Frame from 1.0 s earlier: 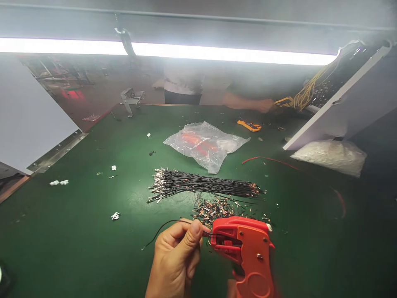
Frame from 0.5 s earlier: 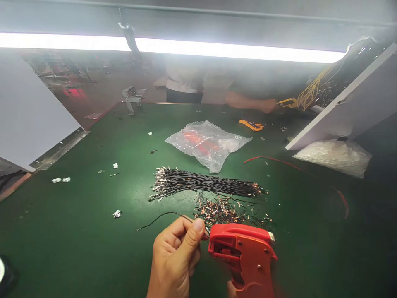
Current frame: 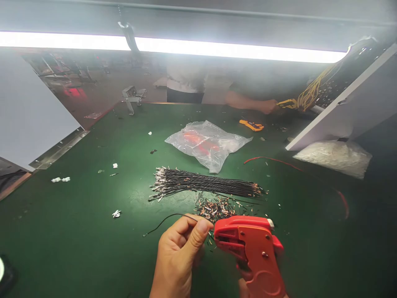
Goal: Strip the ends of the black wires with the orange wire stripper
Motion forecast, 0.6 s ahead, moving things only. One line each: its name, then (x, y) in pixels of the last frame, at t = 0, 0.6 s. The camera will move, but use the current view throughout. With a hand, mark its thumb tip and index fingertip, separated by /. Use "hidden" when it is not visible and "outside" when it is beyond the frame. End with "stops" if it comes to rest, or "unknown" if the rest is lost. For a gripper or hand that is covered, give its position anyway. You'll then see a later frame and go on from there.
left hand: (210, 216)/(206, 237) (205, 217)/(193, 244)

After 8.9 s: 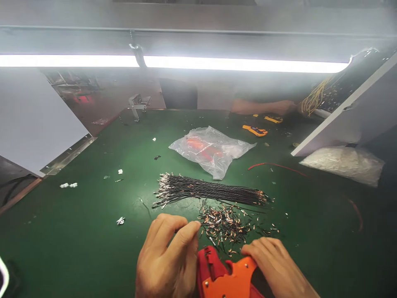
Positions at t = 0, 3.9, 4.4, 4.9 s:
left hand: (187, 232)/(200, 230) (186, 240)/(206, 243) (188, 242)/(208, 243) (192, 241)/(207, 238)

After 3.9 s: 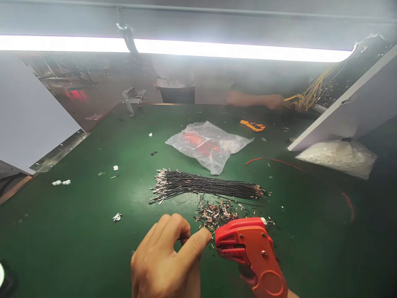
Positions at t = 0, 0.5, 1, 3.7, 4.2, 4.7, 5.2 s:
left hand: (182, 235)/(203, 237) (185, 237)/(205, 237) (189, 236)/(204, 233) (197, 237)/(203, 234) (196, 234)/(203, 234) (199, 238)/(206, 239) (214, 251)/(223, 259)

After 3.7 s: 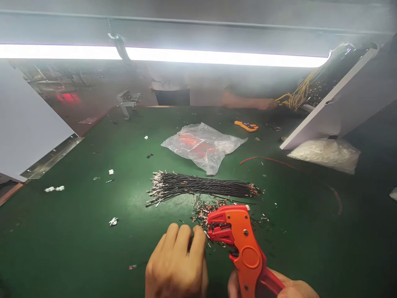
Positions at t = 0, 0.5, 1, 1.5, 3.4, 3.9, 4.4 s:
orange and red wire stripper: hidden hidden hidden (242, 233) hidden (263, 224) (262, 224)
left hand: (193, 236)/(199, 234) (192, 233)/(198, 233) (195, 237)/(201, 237) (209, 249)/(218, 256) unknown

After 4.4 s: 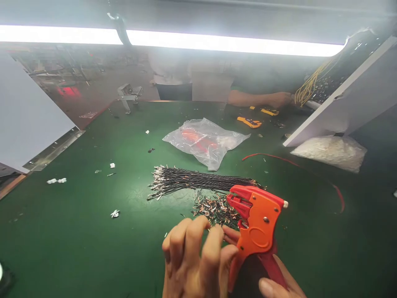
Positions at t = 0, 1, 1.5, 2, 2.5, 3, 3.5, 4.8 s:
orange and red wire stripper: (264, 219) (261, 219) (251, 233) (257, 255) (251, 257) (249, 262) (248, 267) (251, 258)
single black wire: hidden (181, 206) (159, 219) (156, 221) (162, 222) (164, 223) (165, 222) (171, 227)
left hand: (218, 243)/(218, 236) (204, 212)/(200, 222) (196, 221)/(193, 231) (180, 222)/(174, 220) (189, 225)/(181, 222) (192, 227)/(183, 224) (195, 225)/(187, 227) (204, 231)/(202, 249)

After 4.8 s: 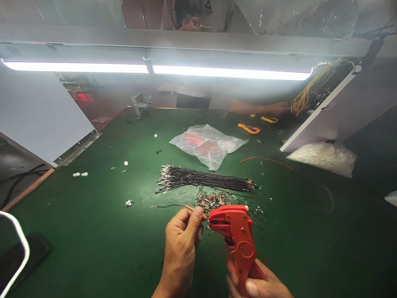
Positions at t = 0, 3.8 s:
single black wire: (178, 205) (188, 209)
left hand: (202, 206)/(201, 225) (196, 209)/(190, 242)

